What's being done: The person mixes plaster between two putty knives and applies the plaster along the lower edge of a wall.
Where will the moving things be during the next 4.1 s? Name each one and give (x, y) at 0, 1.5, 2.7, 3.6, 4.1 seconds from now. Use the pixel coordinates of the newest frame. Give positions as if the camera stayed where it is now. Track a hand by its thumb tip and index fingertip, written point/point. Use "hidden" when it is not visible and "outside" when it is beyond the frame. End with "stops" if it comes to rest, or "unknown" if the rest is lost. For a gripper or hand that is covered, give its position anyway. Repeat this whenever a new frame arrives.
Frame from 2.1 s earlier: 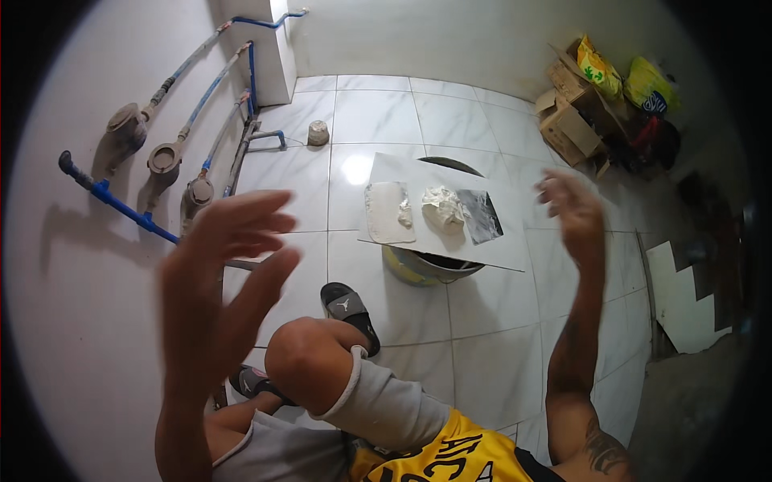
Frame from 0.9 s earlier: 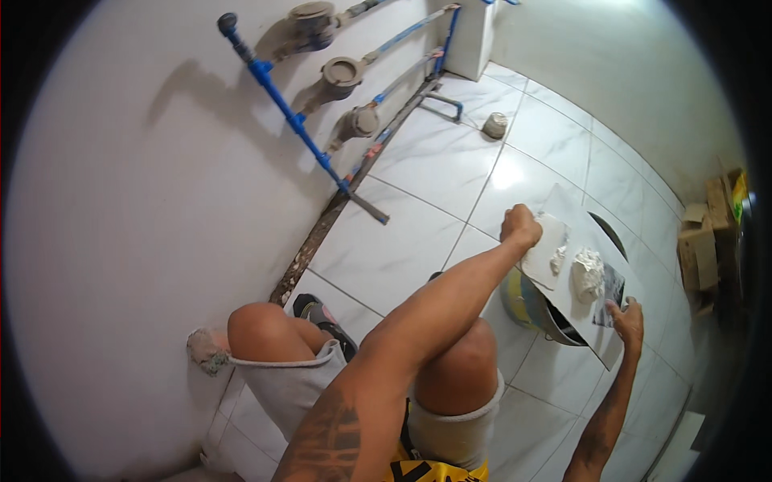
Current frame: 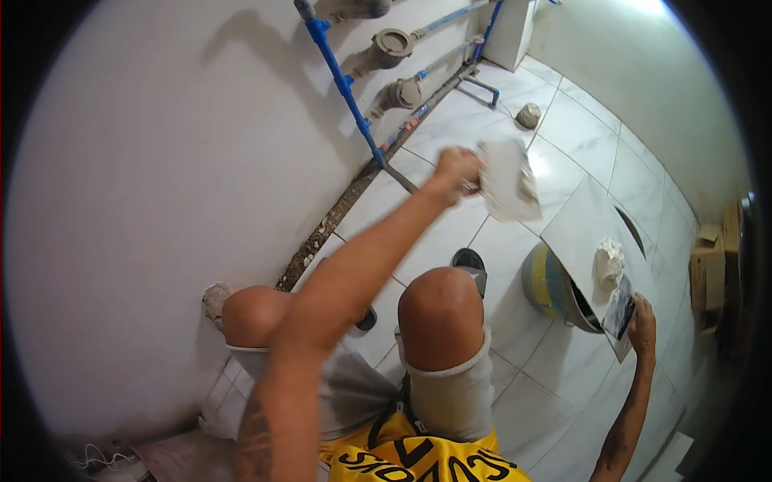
white plastic putty scraper: (509, 180) (240, 192) (286, 190) (272, 196) (260, 220)
metal putty scraper with black grip: (619, 308) (631, 330) (587, 158) (390, 179) (394, 174)
left hand: (484, 164)/(481, 161) (221, 174)/(236, 168) (263, 163)/(288, 162) (257, 177)/(280, 178) (239, 196)/(260, 190)
right hand: (639, 312)/(635, 296) (632, 354)/(629, 346) (583, 189)/(577, 188) (416, 178)/(362, 163) (390, 196)/(387, 193)

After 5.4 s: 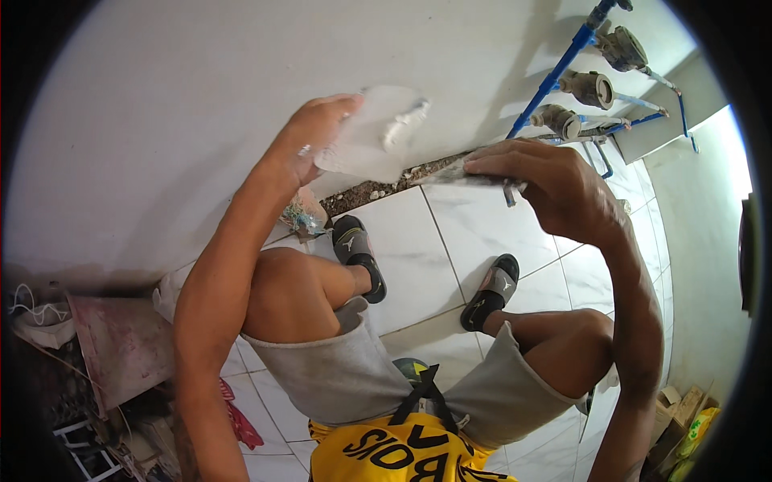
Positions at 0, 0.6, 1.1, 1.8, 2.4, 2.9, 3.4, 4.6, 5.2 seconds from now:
white plastic putty scraper: (374, 133) (318, 107) (329, 144) (308, 167) (301, 158) (326, 162) (290, 145) (269, 139) (280, 151)
metal putty scraper with black grip: (464, 176) (392, 209) (376, 198) (428, 164) (380, 167) (408, 145) (398, 196) (455, 162) (373, 198)
left hand: (362, 98)/(378, 110) (290, 35)/(303, 46) (308, 98)/(307, 104) (292, 124)/(300, 135) (287, 118)/(302, 126) (316, 117)/(332, 130) (270, 106)/(291, 113) (246, 104)/(264, 108) (259, 105)/(261, 112)
right hand: (517, 186)/(484, 168) (402, 208)/(398, 204) (384, 198)/(381, 197) (423, 187)/(424, 168) (392, 198)/(381, 169) (440, 113)/(415, 114) (400, 178)/(394, 177) (474, 157)/(465, 154) (378, 198)/(374, 198)

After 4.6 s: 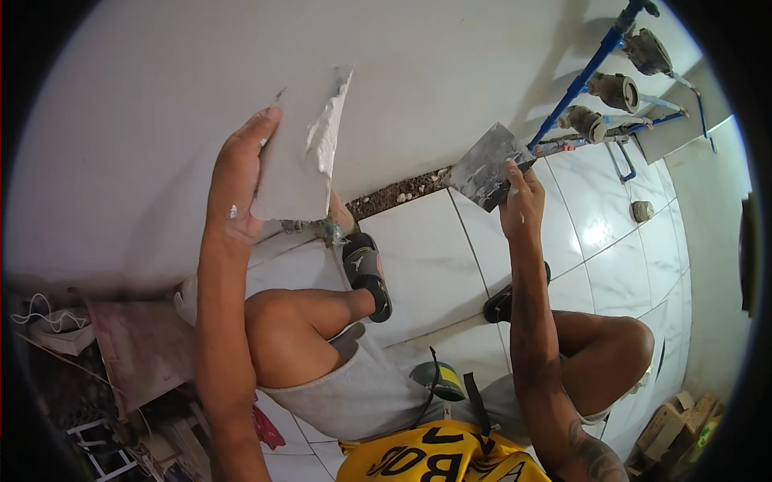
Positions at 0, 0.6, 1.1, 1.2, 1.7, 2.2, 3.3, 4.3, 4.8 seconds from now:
white plastic putty scraper: (302, 147) (312, 159) (328, 153) (328, 146) (285, 173) (263, 175) (236, 171) (253, 151) (264, 149)
metal putty scraper with black grip: (490, 166) (403, 200) (391, 192) (400, 189) (395, 191) (384, 195) (410, 177) (458, 168) (447, 167)
left hand: (275, 110)/(295, 113) (289, 110)/(290, 117) (310, 103)/(302, 115) (312, 99)/(309, 115) (257, 122)/(249, 128) (251, 124)/(239, 125) (229, 147)/(222, 117) (253, 122)/(239, 107) (266, 103)/(254, 96)
right hand: (509, 162)/(499, 158) (408, 200)/(403, 199) (397, 187)/(397, 192) (405, 183)/(405, 189) (402, 185)/(404, 190) (383, 192)/(386, 197) (415, 174)/(416, 176) (467, 161)/(461, 168) (452, 163)/(452, 162)

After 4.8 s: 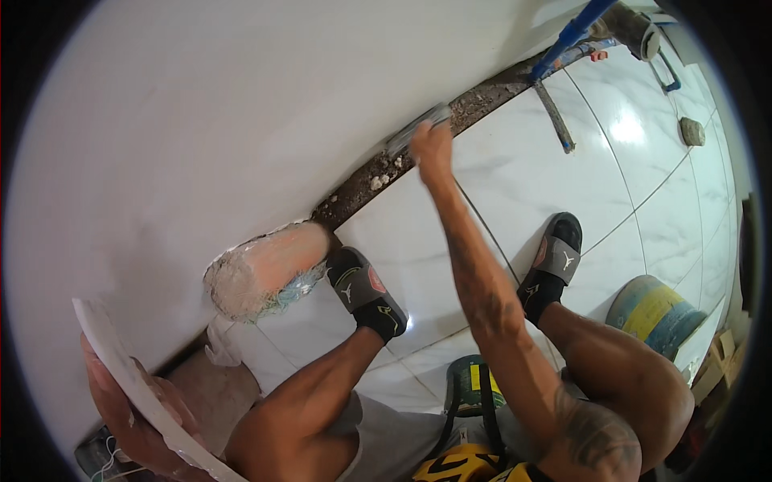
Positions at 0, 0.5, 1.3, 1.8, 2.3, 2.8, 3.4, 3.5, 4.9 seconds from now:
white plastic putty scraper: (139, 392) (149, 401) (150, 394) (150, 399) (143, 401) (152, 388) (122, 373) (122, 371) (147, 386)
metal putty scraper with black grip: (416, 128) (342, 187) (331, 199) (273, 220) (277, 201) (394, 128) (384, 111) (405, 99) (440, 253)
left hand: (95, 367)/(87, 322) (81, 375)/(74, 331) (149, 382)/(124, 332) (107, 387)/(83, 350) (106, 395)/(83, 357) (117, 395)/(86, 353) (98, 375)/(82, 325) (102, 378)/(82, 327) (95, 400)/(97, 342)
right hand: (421, 121)/(422, 116) (342, 184)/(346, 180) (334, 195)/(339, 196) (266, 247)/(288, 213) (268, 220)/(294, 188) (372, 142)/(391, 120) (366, 141)/(402, 102) (387, 126)/(418, 95) (456, 225)/(382, 245)

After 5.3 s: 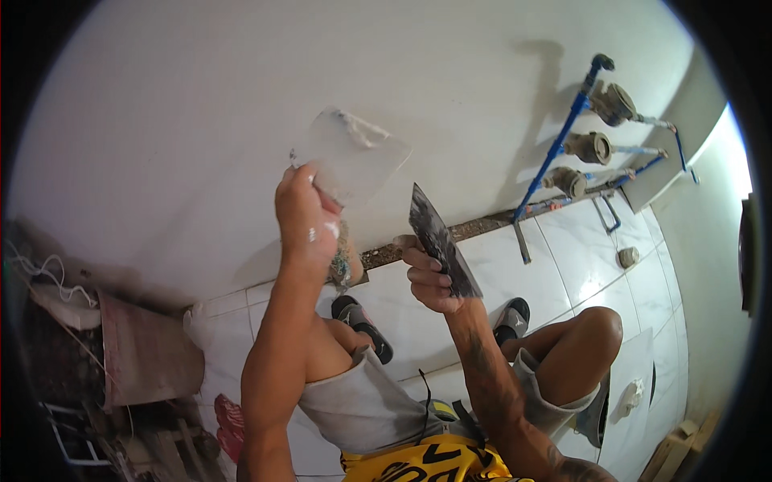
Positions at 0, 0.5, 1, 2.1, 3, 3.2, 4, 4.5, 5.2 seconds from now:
white plastic putty scraper: (350, 157) (350, 149) (318, 140) (327, 133) (304, 129) (301, 140) (295, 141) (325, 140) (319, 136)
metal putty scraper with black grip: (442, 243) (374, 266) (387, 253) (364, 233) (382, 276) (401, 262) (380, 268) (328, 307) (366, 248)
left hand: (310, 160)/(317, 170) (309, 166)/(326, 165) (288, 160)/(300, 149) (287, 156)/(305, 141) (270, 156)/(276, 141) (264, 160)/(275, 146) (263, 166)/(274, 150) (291, 161)/(304, 148) (288, 160)/(300, 144)
right hand: (437, 231)/(405, 241) (377, 235)/(368, 234) (398, 218)/(370, 241) (375, 210)/(359, 215) (390, 262)/(380, 250) (417, 272)/(407, 262) (386, 289)/(381, 255) (349, 319)/(333, 301) (385, 268)/(378, 231)

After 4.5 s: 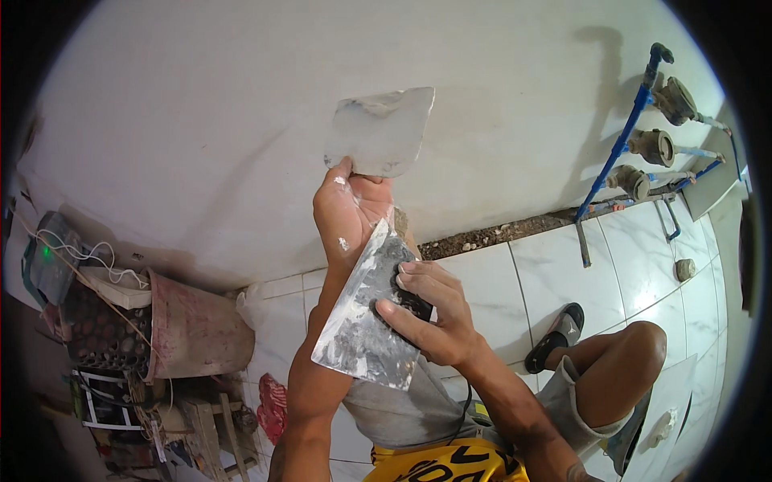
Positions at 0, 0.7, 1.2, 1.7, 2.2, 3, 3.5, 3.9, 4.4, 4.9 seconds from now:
white plastic putty scraper: (379, 133) (372, 129) (388, 137) (389, 136) (390, 138) (400, 137) (402, 139) (399, 139) (392, 134) (392, 133)
metal putty scraper with black grip: (376, 310) (422, 249) (447, 222) (433, 214) (426, 238) (430, 245) (429, 253) (429, 256) (442, 245) (422, 260)
left hand: (343, 155)/(357, 142) (339, 154)/(353, 137) (346, 151)/(358, 137) (351, 151)/(364, 137) (355, 148)/(358, 123) (365, 148)/(369, 122) (366, 147)/(372, 124) (363, 148)/(368, 124) (349, 145)/(368, 128) (343, 147)/(365, 132)
right hand: (397, 323)/(381, 305) (440, 270)/(434, 232) (466, 228)/(460, 223) (458, 219)/(454, 211) (454, 241)/(446, 227) (450, 242)/(440, 222) (448, 247)/(439, 230) (449, 254)/(440, 236) (457, 244)/(451, 237) (441, 256)/(429, 241)

